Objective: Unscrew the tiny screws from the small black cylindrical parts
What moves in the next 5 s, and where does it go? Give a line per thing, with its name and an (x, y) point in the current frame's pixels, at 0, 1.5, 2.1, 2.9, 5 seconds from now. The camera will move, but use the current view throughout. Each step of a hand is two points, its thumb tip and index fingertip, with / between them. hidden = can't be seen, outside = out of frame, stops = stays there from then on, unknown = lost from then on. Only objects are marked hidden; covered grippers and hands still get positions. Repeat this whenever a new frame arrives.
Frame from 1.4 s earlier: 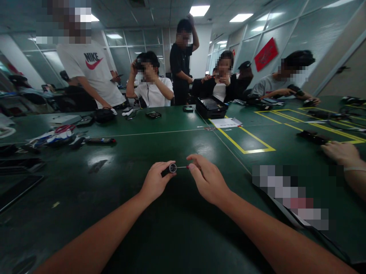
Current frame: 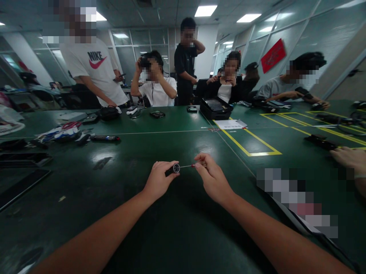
small red-handled screwdriver: (192, 165) (195, 165) (198, 164) (200, 161) (195, 165)
black cylinder with silver rim: (173, 170) (177, 172) (179, 172) (168, 164) hidden
left hand: (177, 173)/(179, 162) (179, 176)/(183, 166) (179, 176)/(184, 166) (178, 165)/(176, 163) unknown
right hand: (197, 162)/(194, 162) (201, 158)/(197, 163) (202, 157)/(200, 162) (206, 155)/(202, 158) (199, 159)/(196, 163)

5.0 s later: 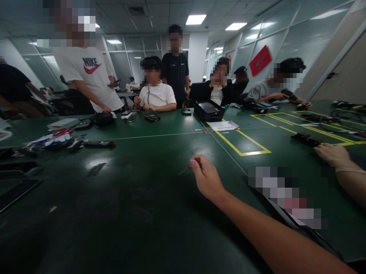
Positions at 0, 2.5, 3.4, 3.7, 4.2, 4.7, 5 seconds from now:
black cylinder with silver rim: hidden (63, 185) (168, 177) (168, 175) stops
right hand: (192, 161)/(190, 165) (192, 161)/(189, 164) (195, 162)/(192, 163) (194, 163)/(192, 160) (189, 165)/(187, 163) (183, 168)/(194, 177) (185, 170)/(183, 168)

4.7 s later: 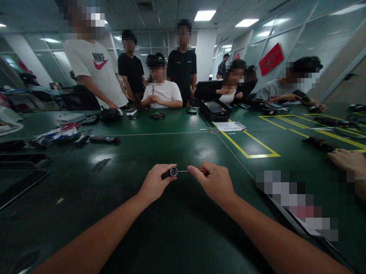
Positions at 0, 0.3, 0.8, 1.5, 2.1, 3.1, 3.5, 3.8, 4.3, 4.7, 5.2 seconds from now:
small red-handled screwdriver: (188, 171) (188, 169) (190, 171) (189, 171) (189, 169) (194, 165) (192, 167) (191, 169) (193, 169) (191, 170) (195, 166)
right hand: (189, 167)/(199, 178) (191, 170)/(189, 168) (191, 169)/(186, 161) (193, 169)/(189, 160) (192, 168)/(191, 164) (202, 156)/(198, 160) (195, 160)/(194, 166) (192, 162)/(198, 174) (196, 162)/(191, 167) (195, 164)/(188, 160) (201, 156)/(199, 162)

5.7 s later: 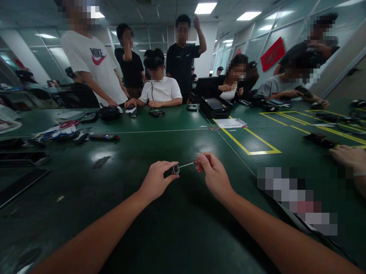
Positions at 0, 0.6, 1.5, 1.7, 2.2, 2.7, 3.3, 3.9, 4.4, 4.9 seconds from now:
small red-handled screwdriver: (194, 162) (191, 168) (192, 168) (191, 168) (190, 168) (192, 162) (193, 162) (189, 169) stops
right hand: (201, 154)/(198, 159) (193, 159)/(198, 172) (195, 162)/(190, 156) (194, 163)/(190, 160) (193, 165)/(189, 162) (199, 155)/(196, 159) (198, 155)/(195, 160) (190, 163)/(200, 176) (192, 163)/(188, 167) (196, 160)/(190, 160)

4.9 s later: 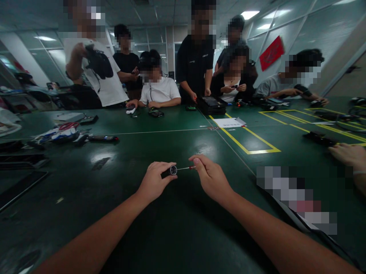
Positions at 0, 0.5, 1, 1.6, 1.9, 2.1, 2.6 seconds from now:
small red-handled screwdriver: (190, 167) (196, 162) (193, 162) (197, 162) (199, 152) stops
black cylinder with silver rim: (170, 171) (170, 171) (171, 172) (171, 172) (170, 169) (175, 169) (187, 173)
left hand: (174, 176)/(177, 164) (174, 175)/(176, 164) (175, 177)/(178, 165) (175, 176)/(178, 165) (176, 173)/(176, 164) (181, 172)/(181, 161) (194, 180)/(195, 172)
right hand: (195, 160)/(189, 160) (202, 152)/(200, 158) (198, 155)/(196, 159) (204, 152)/(200, 157) (205, 152)/(204, 149) (206, 153)/(205, 148) (204, 154)/(202, 150)

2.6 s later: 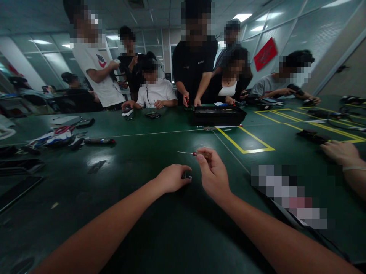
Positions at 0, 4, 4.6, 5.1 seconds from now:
small red-handled screwdriver: (193, 154) (188, 159) stops
right hand: (199, 155)/(196, 151) (193, 158)/(190, 156) (192, 158)/(190, 156) (190, 159)/(188, 157)

